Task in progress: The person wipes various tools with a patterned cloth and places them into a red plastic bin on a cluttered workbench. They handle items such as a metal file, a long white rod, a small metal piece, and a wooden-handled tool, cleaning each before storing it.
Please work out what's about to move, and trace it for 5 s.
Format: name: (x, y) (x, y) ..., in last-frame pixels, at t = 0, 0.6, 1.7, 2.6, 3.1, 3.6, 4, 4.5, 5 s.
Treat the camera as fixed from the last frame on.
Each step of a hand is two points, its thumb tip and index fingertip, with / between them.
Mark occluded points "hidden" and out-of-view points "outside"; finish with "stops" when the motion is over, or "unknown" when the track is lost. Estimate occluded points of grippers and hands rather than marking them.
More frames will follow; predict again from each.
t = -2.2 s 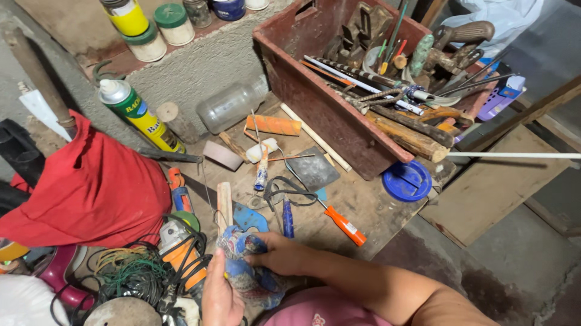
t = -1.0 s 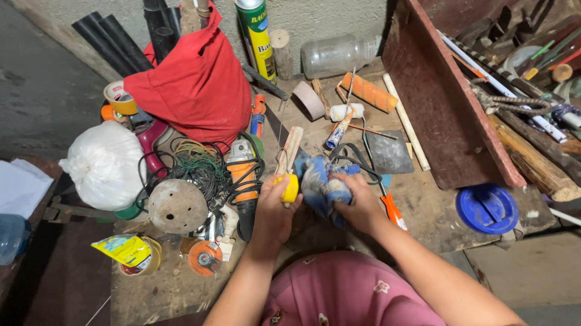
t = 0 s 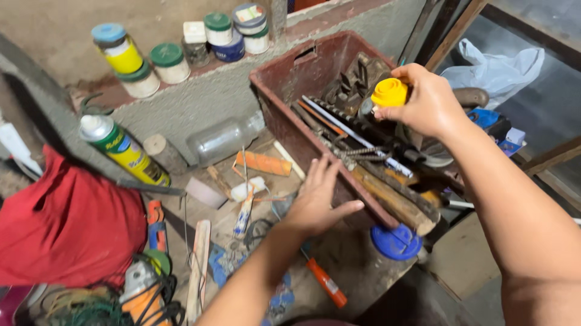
blue patterned cloth: (271, 292) (271, 292) (271, 292) (271, 292) (271, 292) (271, 292) (254, 290) (231, 268) (226, 265)
yellow tape measure: (389, 92) (369, 97) (367, 108) stops
cream-white plastic pipe: (292, 163) (292, 163) (292, 163) (292, 163) (292, 163) (292, 163) (294, 177) (280, 194) (217, 260)
orange-handled screwdriver: (312, 263) (312, 263) (312, 263) (311, 259) (307, 271) (302, 281) stops
left hand: (359, 207)/(335, 161) (366, 192)/(344, 152) (299, 277)/(281, 223) (261, 308)/(248, 274) (262, 307)/(248, 275) (262, 307)/(248, 275) (260, 307)/(248, 276) (223, 277)/(223, 262) (223, 253)/(227, 252)
right hand: (376, 117)/(393, 77) (363, 110)/(383, 89) (363, 216)/(356, 200) (314, 269)/(313, 254) (308, 277)/(305, 266) (320, 220)/(322, 200) (318, 216)/(321, 204) (301, 242)/(306, 245) (276, 304)/(280, 290)

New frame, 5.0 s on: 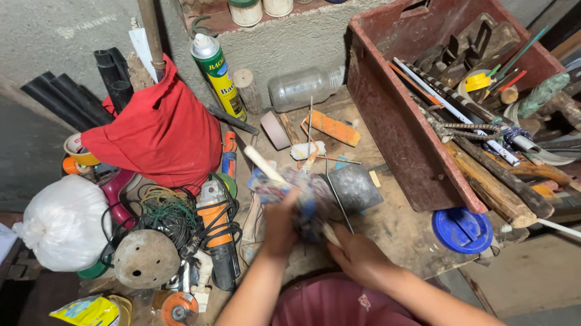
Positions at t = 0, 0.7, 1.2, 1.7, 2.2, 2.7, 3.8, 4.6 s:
blue patterned cloth: (300, 197) (287, 198) (288, 201) (298, 214) (281, 204) (280, 208) (272, 213) (258, 216)
cream-white plastic pipe: (289, 192) (335, 153) (313, 159) (370, 138) outside (428, 73) (432, 93) (432, 93)
left hand: (296, 188)/(299, 189) (275, 189)/(283, 187) (312, 216)/(306, 198) (318, 229)/(312, 213) (308, 233)/(279, 202) (305, 235)/(287, 212) (266, 228)/(257, 210) (271, 257)/(261, 223)
right hand: (332, 249)/(337, 238) (368, 228)/(358, 208) (311, 189)/(310, 179) (360, 140)/(355, 140) (496, 34)/(490, 35) (439, 87)/(442, 84) (348, 189)/(354, 190) (295, 201)/(313, 200)

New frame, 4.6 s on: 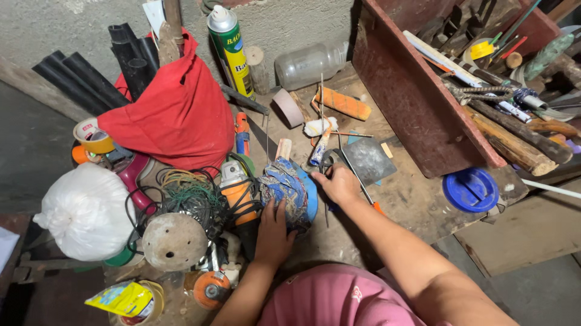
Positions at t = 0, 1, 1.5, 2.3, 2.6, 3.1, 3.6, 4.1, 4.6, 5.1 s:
blue patterned cloth: (287, 192) (287, 192) (287, 192) (287, 192) (287, 192) (287, 192) (287, 192) (299, 193) (330, 182) (278, 179)
long thin metal rod: (323, 149) (318, 147) (343, 144) (313, 137) (313, 150) (350, 197) (389, 184) (325, 148) (295, 167) (343, 195)
small tool with black rubber straps: (330, 163) (330, 163) (330, 163) (327, 170) (323, 167) (342, 106) (335, 127) stops
left hand: (295, 232)/(283, 200) (292, 231)/(279, 198) (291, 230)/(280, 199) (338, 179)/(328, 165) (322, 171)/(319, 164) (355, 108)/(344, 115) (314, 131)/(290, 127) (295, 188)/(286, 185) (309, 168)/(306, 167) (228, 164)/(226, 164)
right hand: (313, 175)/(331, 173) (319, 192)/(328, 192) (353, 175)/(345, 177) (361, 191)/(353, 199) (366, 194)/(360, 201) (401, 217)/(397, 215) (482, 228)/(472, 225) (394, 191)/(383, 191) (363, 204)/(356, 199) (429, 218)/(417, 216)

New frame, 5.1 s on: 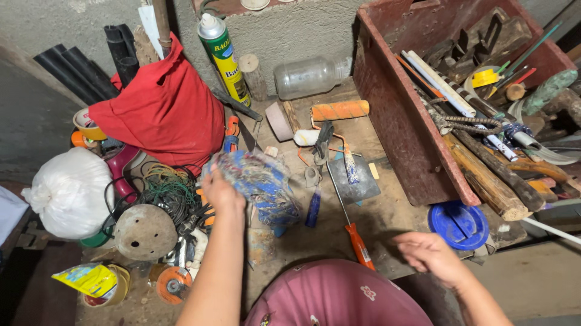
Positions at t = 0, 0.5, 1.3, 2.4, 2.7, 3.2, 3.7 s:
blue patterned cloth: (256, 186) (309, 185) (296, 189) stops
long thin metal rod: (318, 210) (276, 144) (391, 117) (339, 104) (492, 73) (463, 80) (439, 67)
left hand: (214, 165)/(214, 165) (304, 170)/(298, 169) (302, 219)/(303, 210) (355, 164)/(354, 145) (327, 191)/(325, 172) (308, 199)/(304, 183) (291, 196)/(269, 177)
right hand: (403, 246)/(392, 241) (325, 219)/(317, 216) (380, 121)/(372, 126) (407, 200)/(401, 183) (545, 166)/(540, 146) (491, 121)/(485, 109) (418, 149)/(422, 130)

